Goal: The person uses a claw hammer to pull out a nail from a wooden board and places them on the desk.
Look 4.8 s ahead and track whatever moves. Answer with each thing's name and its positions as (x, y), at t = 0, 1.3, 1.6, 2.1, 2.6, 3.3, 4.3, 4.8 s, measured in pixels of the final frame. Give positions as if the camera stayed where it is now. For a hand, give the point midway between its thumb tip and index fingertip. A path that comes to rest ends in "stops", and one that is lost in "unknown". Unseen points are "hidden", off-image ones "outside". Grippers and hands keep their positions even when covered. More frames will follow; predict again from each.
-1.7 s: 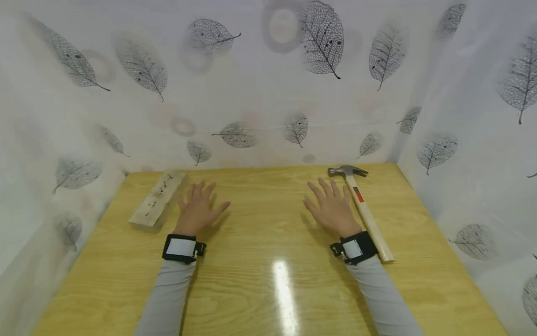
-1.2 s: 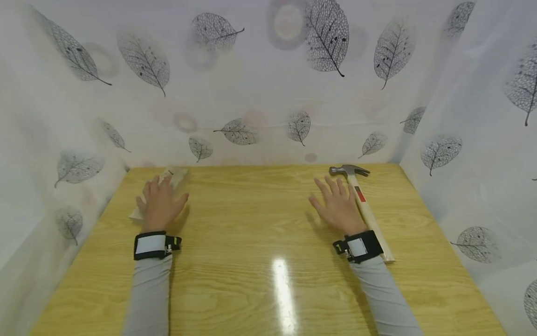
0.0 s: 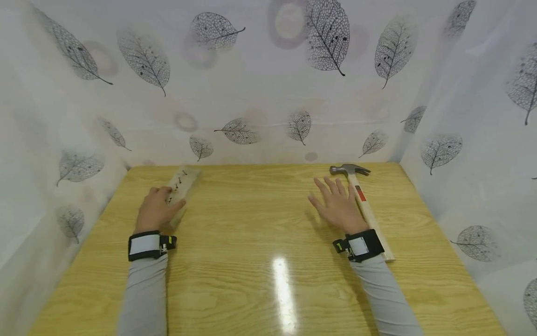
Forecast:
wooden board: (175, 191) (236, 201) (242, 202) (253, 204) stops
claw hammer with wooden handle: (363, 201) (363, 201) (363, 201) (363, 201) (363, 201) (363, 198) (371, 198) (375, 195)
left hand: (177, 196) (235, 201) (243, 205) (252, 209) (255, 210) (247, 206) (241, 197) (244, 196)

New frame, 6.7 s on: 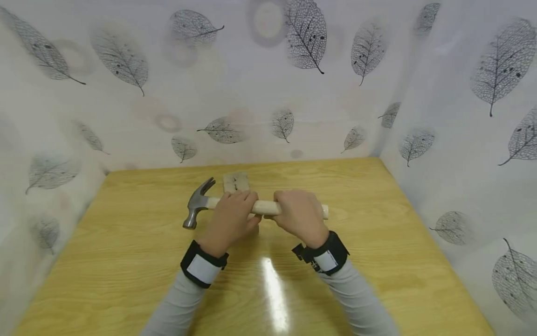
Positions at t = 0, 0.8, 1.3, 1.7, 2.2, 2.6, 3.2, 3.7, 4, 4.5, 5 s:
wooden board: (238, 191) (238, 191) (238, 191) (238, 191) (238, 191) (238, 191) (237, 200) stops
claw hammer with wooden handle: (254, 207) (238, 200) (229, 184) (255, 195) (263, 196) (275, 196) (279, 191) (270, 185) (260, 179) (244, 163) (233, 159)
left hand: (256, 212) (238, 205) (238, 192) (259, 201) (268, 203) (234, 177) (230, 195) (233, 202) stops
right hand: (273, 216) (270, 185) (276, 167) (250, 182) (272, 175) (287, 173) (289, 167) (273, 157) (257, 142) (226, 124) (211, 120)

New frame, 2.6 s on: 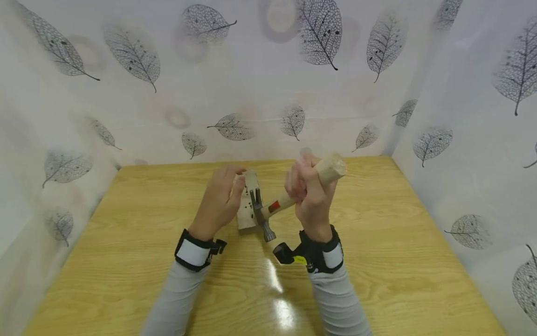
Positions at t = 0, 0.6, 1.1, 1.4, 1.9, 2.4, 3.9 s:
claw hammer with wooden handle: (289, 197) (293, 192) (283, 186) (273, 179) (256, 162) (244, 157) (252, 167)
left hand: (246, 175) (240, 192) (243, 199) stops
right hand: (302, 174) (303, 168) (287, 157) (270, 142) (239, 122) (223, 118) (243, 131)

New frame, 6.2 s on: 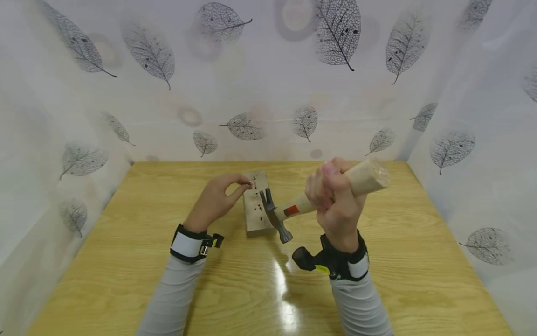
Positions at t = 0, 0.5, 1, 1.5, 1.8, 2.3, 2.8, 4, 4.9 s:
claw hammer with wooden handle: (310, 202) (309, 203) (311, 203) (309, 203) (308, 202) (301, 198) (278, 180) (249, 151) (251, 150)
small metal nail: (251, 186) (198, 191) (186, 202) (184, 202) stops
left hand: (249, 186) (197, 194) (182, 204) (181, 207) (202, 185) (248, 190) stops
right hand: (329, 181) (324, 177) (324, 175) (319, 176) (319, 175) (309, 175) (282, 152) (228, 112) (236, 108)

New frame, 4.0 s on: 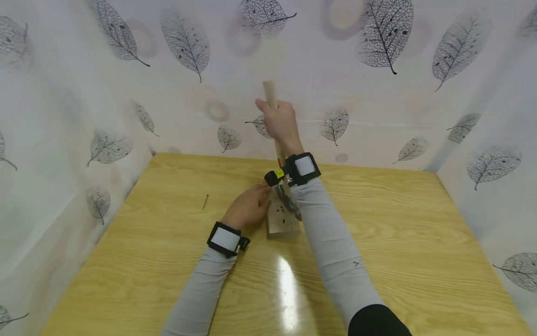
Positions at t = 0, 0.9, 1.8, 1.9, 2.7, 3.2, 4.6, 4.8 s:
wooden board: (281, 207) (282, 206) (286, 207) (286, 207) (289, 206) (289, 205) (293, 207) (293, 207)
claw hammer with wooden handle: (279, 151) (283, 151) (304, 167) (309, 173) (333, 183) (342, 179) (359, 202) (359, 201)
small metal nail: hidden hidden (285, 182) (285, 182) (294, 181) (301, 181) (289, 198) (272, 185)
left hand: (270, 194) (271, 194) (271, 192) (271, 191) (270, 192) (270, 191) (286, 198) (270, 189)
right hand: (262, 109) (271, 106) (302, 136) (312, 142) (351, 166) (368, 159) (383, 175) (380, 175)

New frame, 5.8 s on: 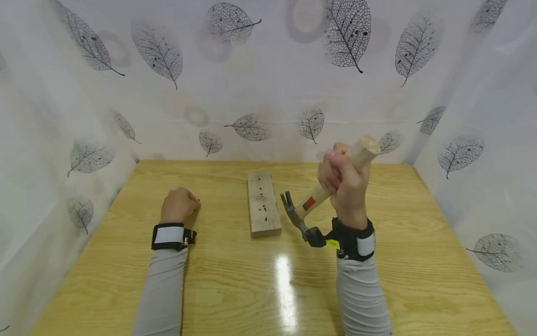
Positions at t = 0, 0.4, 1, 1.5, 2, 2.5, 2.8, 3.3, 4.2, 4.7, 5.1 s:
wooden board: (263, 203) (263, 203) (261, 202) (260, 202) (255, 201) (252, 203) (252, 203) (250, 203) (255, 204) (256, 205) (260, 203)
claw hammer with wooden handle: (322, 191) (319, 190) (310, 192) (289, 175) (267, 153) (255, 146) (249, 143) (245, 143) (257, 156) (267, 165) (286, 177)
left hand: (197, 206) (197, 204) (251, 188) (253, 194) stops
right hand: (334, 163) (331, 162) (323, 165) (291, 141) (252, 117) (235, 110) (226, 109) (219, 109) (239, 124) (259, 139) (296, 164)

